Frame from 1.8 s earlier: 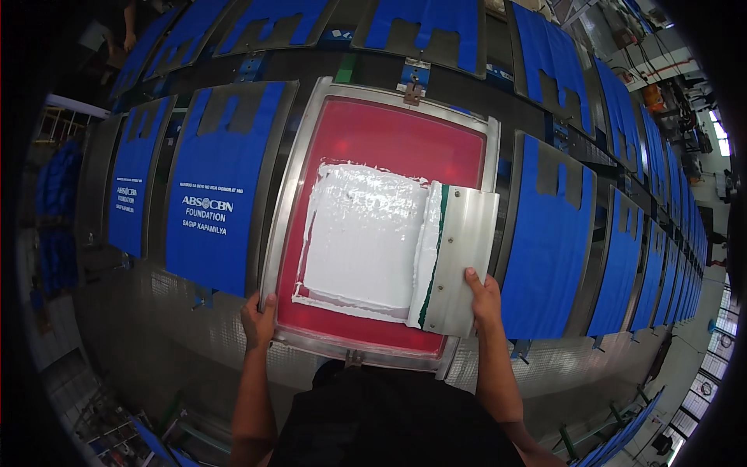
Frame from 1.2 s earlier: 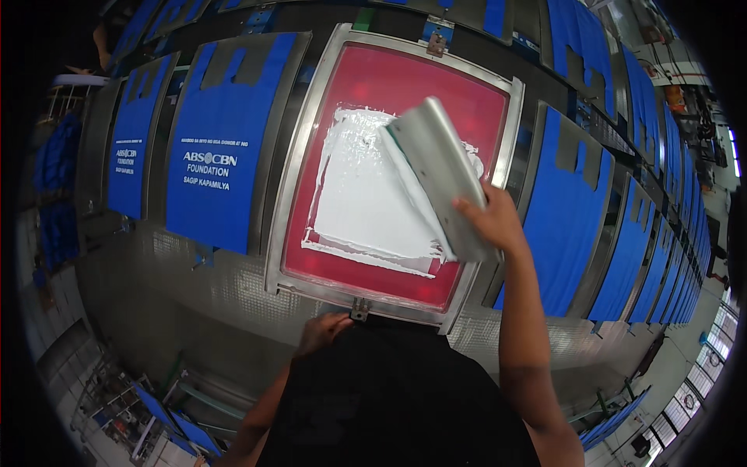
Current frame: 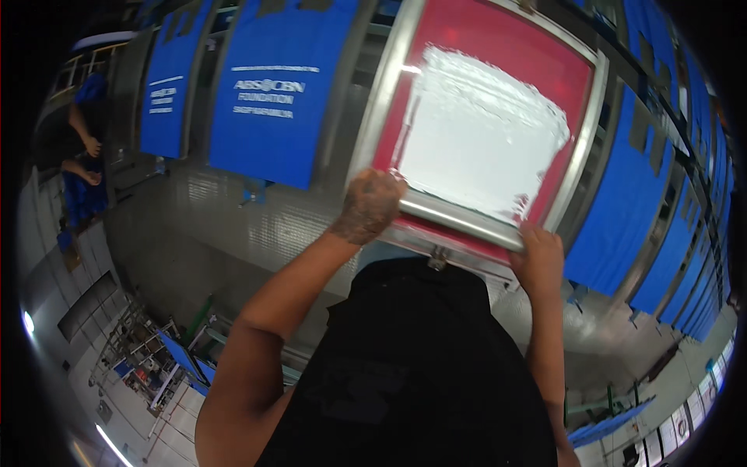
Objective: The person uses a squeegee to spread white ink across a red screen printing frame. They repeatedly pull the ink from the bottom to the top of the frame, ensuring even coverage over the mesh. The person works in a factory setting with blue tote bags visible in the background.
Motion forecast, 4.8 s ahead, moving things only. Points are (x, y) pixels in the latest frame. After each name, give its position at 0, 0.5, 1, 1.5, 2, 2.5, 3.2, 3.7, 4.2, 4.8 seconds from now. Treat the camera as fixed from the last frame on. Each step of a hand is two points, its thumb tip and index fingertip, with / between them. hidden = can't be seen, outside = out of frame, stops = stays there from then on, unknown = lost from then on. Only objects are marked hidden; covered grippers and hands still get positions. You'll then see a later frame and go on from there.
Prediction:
metal squeegee with green blade: (459, 218) (453, 229) (453, 234) (464, 209) (447, 233) (507, 102) (494, 129) (503, 113) (528, 63) (505, 62)
left hand: (393, 191)/(393, 188) (393, 214)/(399, 200) (393, 221)/(400, 204) (395, 193)/(395, 179) (385, 218)/(388, 206) (442, 87)/(438, 73) (428, 110)/(425, 98) (441, 95)/(442, 78) (444, 87)/(430, 70) (432, 276)/(416, 288)
right hand: (513, 251)/(517, 231) (510, 259)/(516, 245) (508, 264)/(516, 249) (524, 236)/(530, 227) (498, 266)/(506, 251) (555, 153)/(566, 143) (547, 180)/(558, 166) (549, 159)/(561, 146) (571, 112)/(576, 105) (539, 87)/(542, 71)

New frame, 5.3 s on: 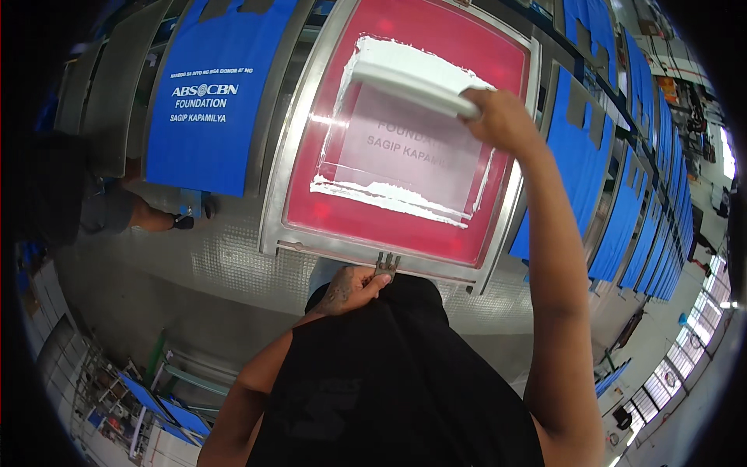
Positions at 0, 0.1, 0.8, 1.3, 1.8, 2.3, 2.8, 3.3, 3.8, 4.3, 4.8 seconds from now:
metal squeegee with green blade: (420, 90) (401, 148) (507, 164) (529, 182) (587, 231) (582, 213) (576, 176) (548, 204) (537, 245) (532, 258) (543, 230)
red screen printing frame: (411, 126) (413, 121) (406, 119) (426, 134) (519, 177) (515, 170) (514, 167) (515, 169) (533, 173) stops
left hand: (387, 276)/(379, 287) (388, 274)/(378, 286) (341, 230)/(321, 229) (317, 208)/(309, 212) (471, 222)/(452, 213) (471, 226)/(449, 222) (501, 295)/(495, 291) (505, 291)/(497, 291) (507, 247)/(510, 227) (503, 248)/(510, 238) (505, 223)/(512, 215)
right hand: (468, 122)/(463, 104) (457, 174)/(451, 153) (515, 168)/(510, 170) (542, 194)/(528, 193) (591, 238)/(581, 237) (588, 220)/(578, 218) (585, 195)/(585, 184) (570, 224)/(569, 211) (562, 262)/(564, 249) (555, 268)/(559, 259) (572, 249)/(575, 238)

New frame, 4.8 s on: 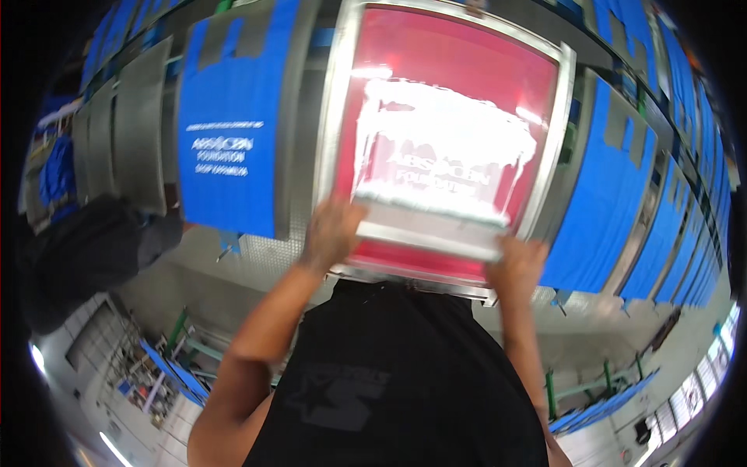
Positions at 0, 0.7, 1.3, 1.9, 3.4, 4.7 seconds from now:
metal squeegee with green blade: (430, 224) (421, 259) (472, 105) (459, 90) (528, 202) (547, 200)
left hand: (360, 216)/(366, 205) (350, 243)/(359, 234) (400, 97)/(399, 65) (404, 301)/(396, 307) (369, 268)/(354, 267) (320, 228)/(320, 233)
right hand: (501, 252)/(501, 237) (483, 276)/(485, 263) (536, 146)/(549, 128) (512, 120)/(519, 103) (535, 212)/(528, 211) (553, 217)/(543, 210)

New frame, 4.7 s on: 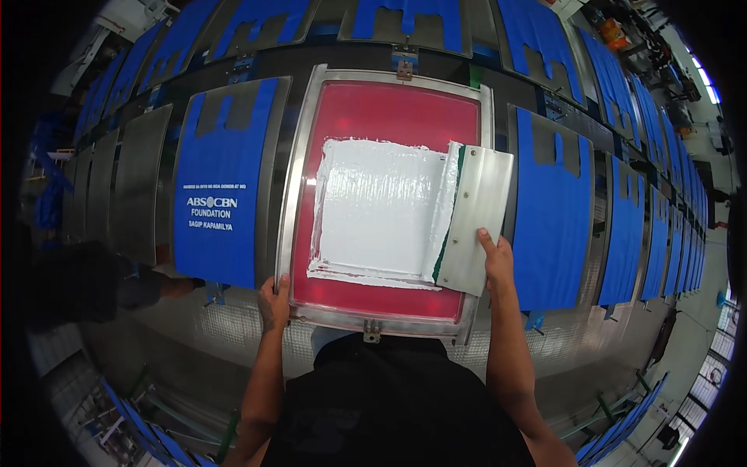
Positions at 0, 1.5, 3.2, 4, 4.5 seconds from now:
metal squeegee with green blade: (473, 219) (384, 289) (388, 272) (395, 142) (387, 135)
left hand: (287, 273)/(288, 284) (342, 287)/(326, 274) (319, 254)/(325, 247) (340, 144)/(330, 117) (381, 340)/(378, 352)
right hand: (480, 230)/(474, 231) (432, 301)/(424, 281) (456, 279)/(455, 263) (455, 160)/(464, 142) (421, 148)/(423, 126)

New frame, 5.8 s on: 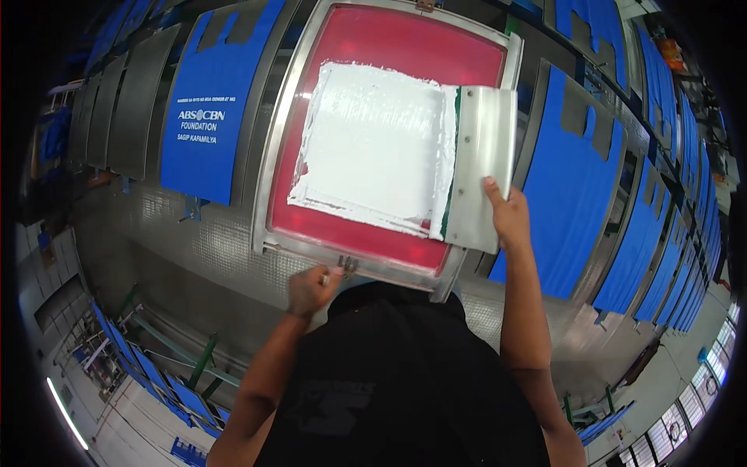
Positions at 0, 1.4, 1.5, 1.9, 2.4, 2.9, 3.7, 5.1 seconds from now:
metal squeegee with green blade: (477, 169) (597, 246) (597, 243) (599, 240) (600, 230) (583, 177) (537, 285) (574, 197)
red screen printing frame: (388, 138) (523, 194) (530, 193) (533, 197) (532, 193) (527, 197) (550, 205) (550, 205)
left hand: (332, 266)/(326, 265) (443, 242)/(434, 235) (445, 243)/(434, 241) (459, 260)/(443, 264) (468, 261)/(445, 247) (516, 323)/(508, 324) (523, 292)/(519, 273) (541, 186)/(542, 174)
right hand: (488, 176)/(481, 185) (601, 263)/(590, 260) (601, 259)/(591, 255) (603, 254)/(593, 249) (607, 245)/(596, 242) (605, 203)/(608, 192) (564, 302)/(563, 287) (593, 227)/(603, 217)

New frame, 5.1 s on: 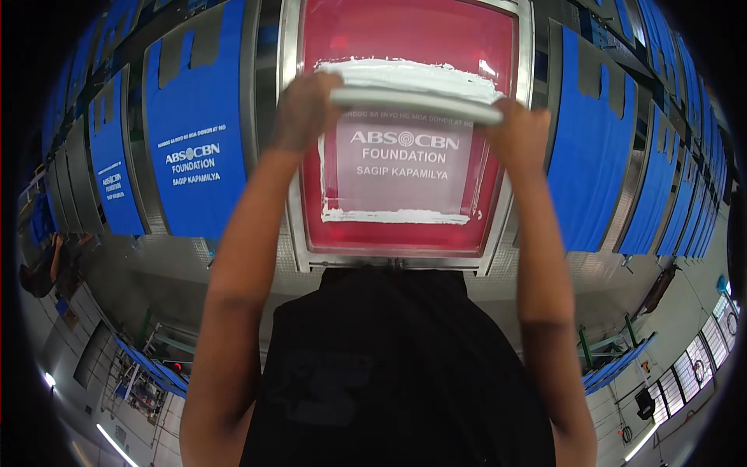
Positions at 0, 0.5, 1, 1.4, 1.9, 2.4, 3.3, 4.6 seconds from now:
metal squeegee with green blade: (416, 104) (405, 193) (425, 55) (398, 44) (399, 55) (386, 212) (493, 154) (613, 190)
red screen printing frame: (406, 124) (406, 124) (406, 124) (406, 124) (399, 138) (403, 132) (396, 127) (548, 153)
left hand: (347, 111)/(339, 97) (334, 201)/(335, 187) (340, 66)/(333, 35) (377, 262)/(372, 261) (406, 287)/(402, 292) (403, 278)/(396, 288) (277, 213)/(283, 228) (473, 230)/(459, 236)
right hand: (481, 136)/(494, 118) (477, 208)/(480, 192) (498, 87)/(511, 64) (459, 64)/(464, 31) (451, 73)/(448, 50) (447, 227)/(435, 212) (503, 160)/(490, 161) (619, 200)/(609, 195)

